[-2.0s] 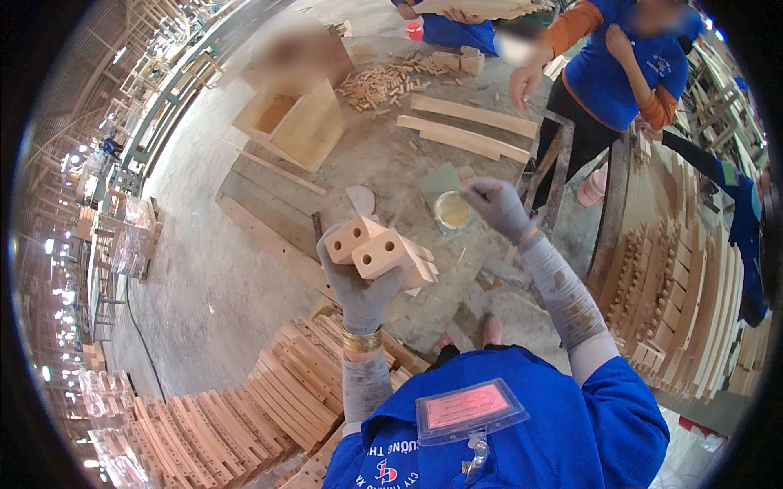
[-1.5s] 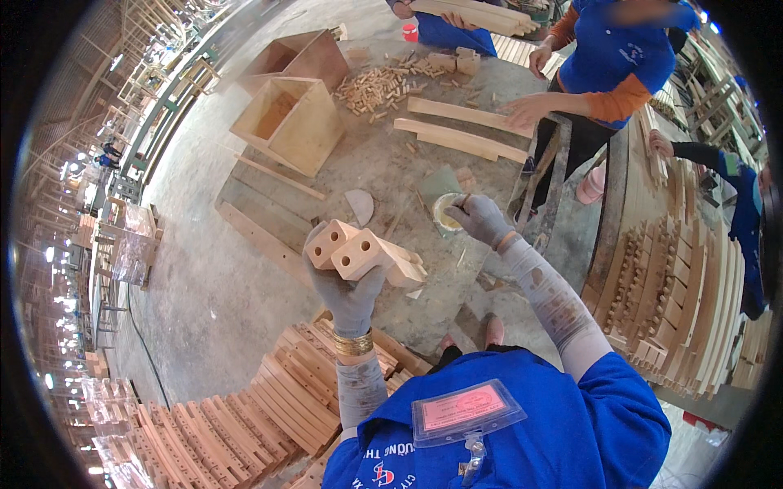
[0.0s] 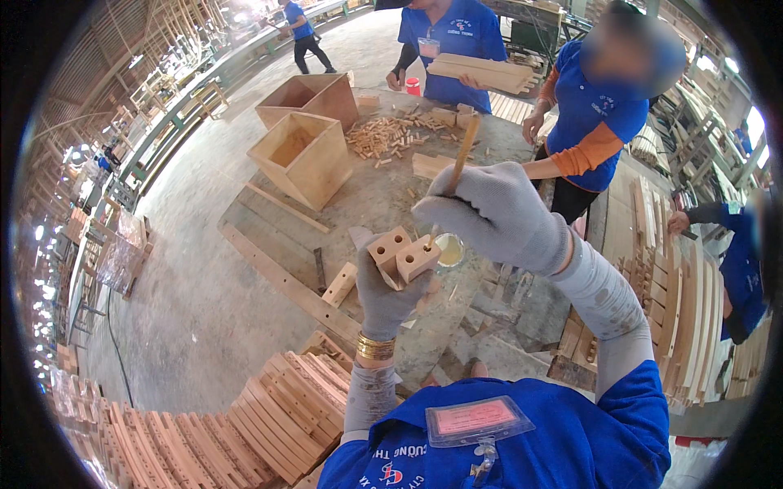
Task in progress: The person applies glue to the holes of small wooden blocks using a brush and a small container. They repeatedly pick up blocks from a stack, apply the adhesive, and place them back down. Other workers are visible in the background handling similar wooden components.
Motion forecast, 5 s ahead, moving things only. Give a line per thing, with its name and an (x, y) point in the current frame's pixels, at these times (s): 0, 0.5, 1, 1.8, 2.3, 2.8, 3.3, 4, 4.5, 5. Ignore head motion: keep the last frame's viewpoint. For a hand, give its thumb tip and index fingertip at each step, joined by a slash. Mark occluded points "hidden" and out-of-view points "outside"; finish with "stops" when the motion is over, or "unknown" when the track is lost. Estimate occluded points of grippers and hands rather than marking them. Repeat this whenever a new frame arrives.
thin wooden glue brush stick: (454, 180) (446, 184) (409, 182) (485, 213) (508, 207) (492, 240) (479, 219) (447, 226) (493, 157) (473, 164)
pair of drilled wooden bars: (404, 258) (409, 259) (411, 271) (420, 226) (433, 272) (412, 264) (404, 265) (390, 276) (407, 260) (430, 256)
left hand: (431, 272)/(389, 239) (434, 275)/(394, 240) (415, 254)/(379, 223) (439, 244)/(408, 216) (408, 243)/(383, 228) (422, 249)/(391, 226) (425, 278)/(380, 242) (420, 287)/(368, 248) (442, 274)/(400, 238) (461, 271)/(424, 235)
right hand: (429, 214)/(449, 205) (419, 218)/(425, 212) (405, 218)/(432, 205) (474, 226)/(469, 202) (509, 209)/(494, 195) (487, 239)/(475, 239) (471, 227)/(472, 225) (439, 231)/(446, 233) (494, 148)/(484, 156) (445, 193)/(448, 189)

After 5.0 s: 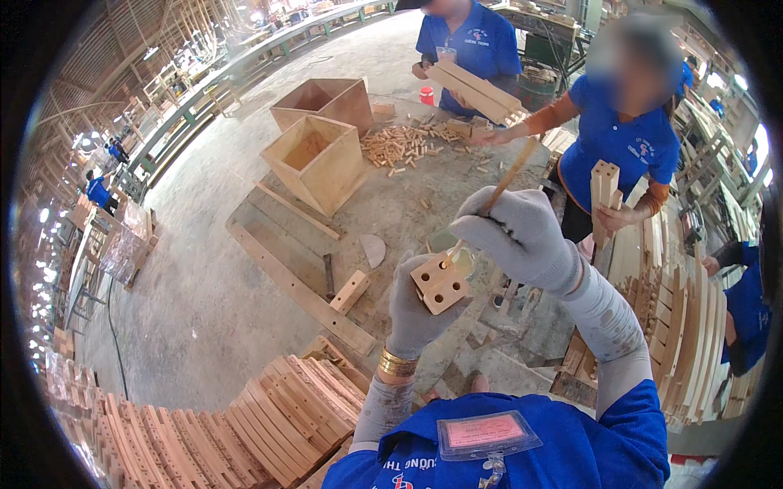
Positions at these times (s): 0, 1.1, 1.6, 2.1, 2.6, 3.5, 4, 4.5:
thin wooden glue brush stick: (492, 199) (444, 213) (432, 212) (499, 200) (467, 247) (523, 213) (508, 217) (549, 200)
pair of drilled wooden bars: (440, 282) (444, 283) (444, 282) (404, 271) (399, 275) (447, 259) (454, 259) (446, 263)
left hand: (471, 298)/(436, 261) (471, 296)/(437, 259) (471, 295)/(436, 260) (442, 281)/(397, 253) (440, 285)/(388, 252) (471, 269)/(439, 244) (476, 268)/(445, 241) (473, 272)/(440, 245)
right hand: (463, 227)/(465, 223) (421, 252)/(440, 243) (410, 252)/(437, 239) (486, 207)/(487, 209) (457, 254)/(460, 252) (486, 232)/(486, 225) (472, 249)/(473, 239) (519, 215)/(517, 210)

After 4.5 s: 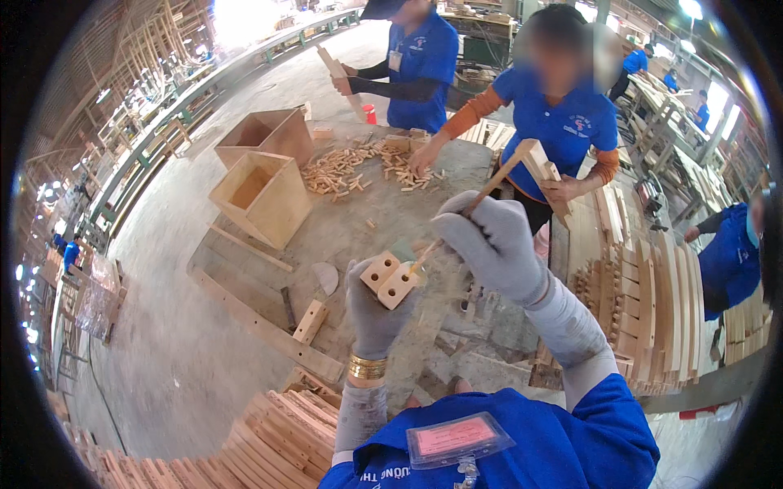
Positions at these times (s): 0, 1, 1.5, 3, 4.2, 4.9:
thin wooden glue brush stick: (471, 205) (442, 202) (427, 201) hidden hidden hidden
pair of drilled wooden bars: (390, 280) (358, 281) (404, 277) (338, 301) (396, 202) (412, 206)
left hand: (418, 285)/(381, 263) (388, 284)/(372, 269) (429, 285)/(392, 259) (349, 302)/(320, 281) (349, 347)/(346, 343) (279, 433)/(272, 441)
right hand: (441, 226)/(439, 221) (431, 208)/(444, 212) (400, 226)/(402, 220) (403, 318)/(400, 273) (420, 223)/(427, 198) (286, 396)/(263, 380)

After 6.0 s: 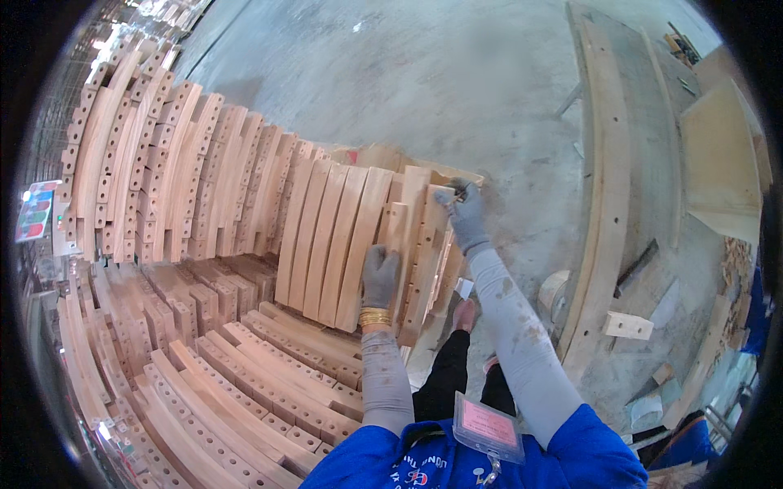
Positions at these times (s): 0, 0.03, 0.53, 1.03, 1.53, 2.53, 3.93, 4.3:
pair of drilled wooden bars: (407, 248) (407, 247) (484, 315) (584, 404) (659, 472) outside (681, 473) hidden
left hand: (397, 251)/(394, 251) (394, 249)/(392, 249) (625, 328)/(626, 311) (640, 444)/(655, 427) (628, 449)/(659, 412) outside/(672, 470) (663, 476)/(690, 459) unknown

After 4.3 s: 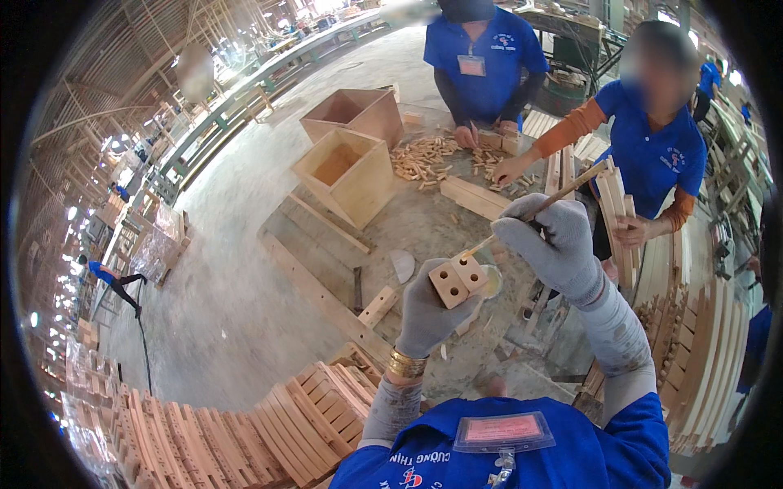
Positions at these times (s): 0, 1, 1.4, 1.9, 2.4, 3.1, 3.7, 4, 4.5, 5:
thin wooden glue brush stick: (535, 209) (511, 185) (518, 204) (499, 217) (491, 202) (519, 229) (488, 269) (517, 241) (486, 204) (463, 217)
pair of drilled wooden bars: (459, 280) (458, 279) (458, 281) (459, 280) (458, 280) (441, 279) (435, 289) (439, 286) (456, 278) (457, 279)
left hand: (479, 296)/(458, 267) (476, 296)/(456, 266) (475, 296)/(455, 267) (475, 298)/(455, 268) (476, 296)/(455, 267) (464, 296)/(440, 267) (460, 305)/(435, 273) (461, 302)/(436, 273) (472, 296)/(453, 267) (474, 295)/(454, 266)
right hand: (498, 229)/(504, 221) (478, 213)/(491, 210) (484, 239)/(499, 236) (473, 255)/(488, 249) (468, 236)/(472, 229) (509, 229)/(509, 230) (481, 276)/(483, 273) (513, 237)/(509, 242) (458, 233)/(463, 227) (440, 247)/(445, 241)

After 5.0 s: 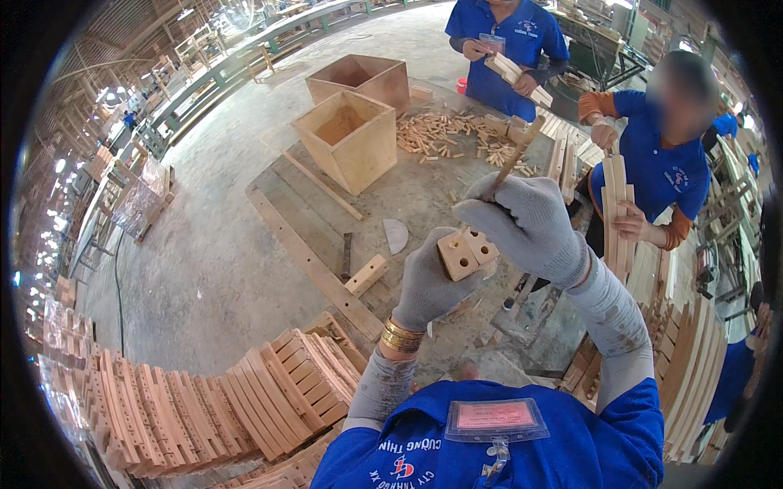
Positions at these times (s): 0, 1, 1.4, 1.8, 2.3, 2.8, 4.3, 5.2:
thin wooden glue brush stick: (497, 183) (501, 202) (605, 200) (580, 240) (519, 237) (446, 274) (486, 254) (568, 188)
pair of drilled wooden bars: (467, 252) (466, 252) (447, 246) (395, 239) (416, 243) (410, 269) (416, 274) (452, 260)
left hand: (483, 270)/(465, 238) (487, 267)/(468, 234) (461, 259)/(444, 234) (278, 236)/(287, 221) (397, 292)/(415, 294) (407, 282)/(406, 260) (415, 265)/(381, 236) (473, 281)/(446, 245)
right hand: (470, 211)/(474, 206) (480, 230)/(483, 224) (576, 204)/(563, 193) (556, 284)/(569, 229) (487, 309)/(480, 210) (419, 294)/(417, 238) (472, 257)/(474, 259) (563, 178)/(549, 188)

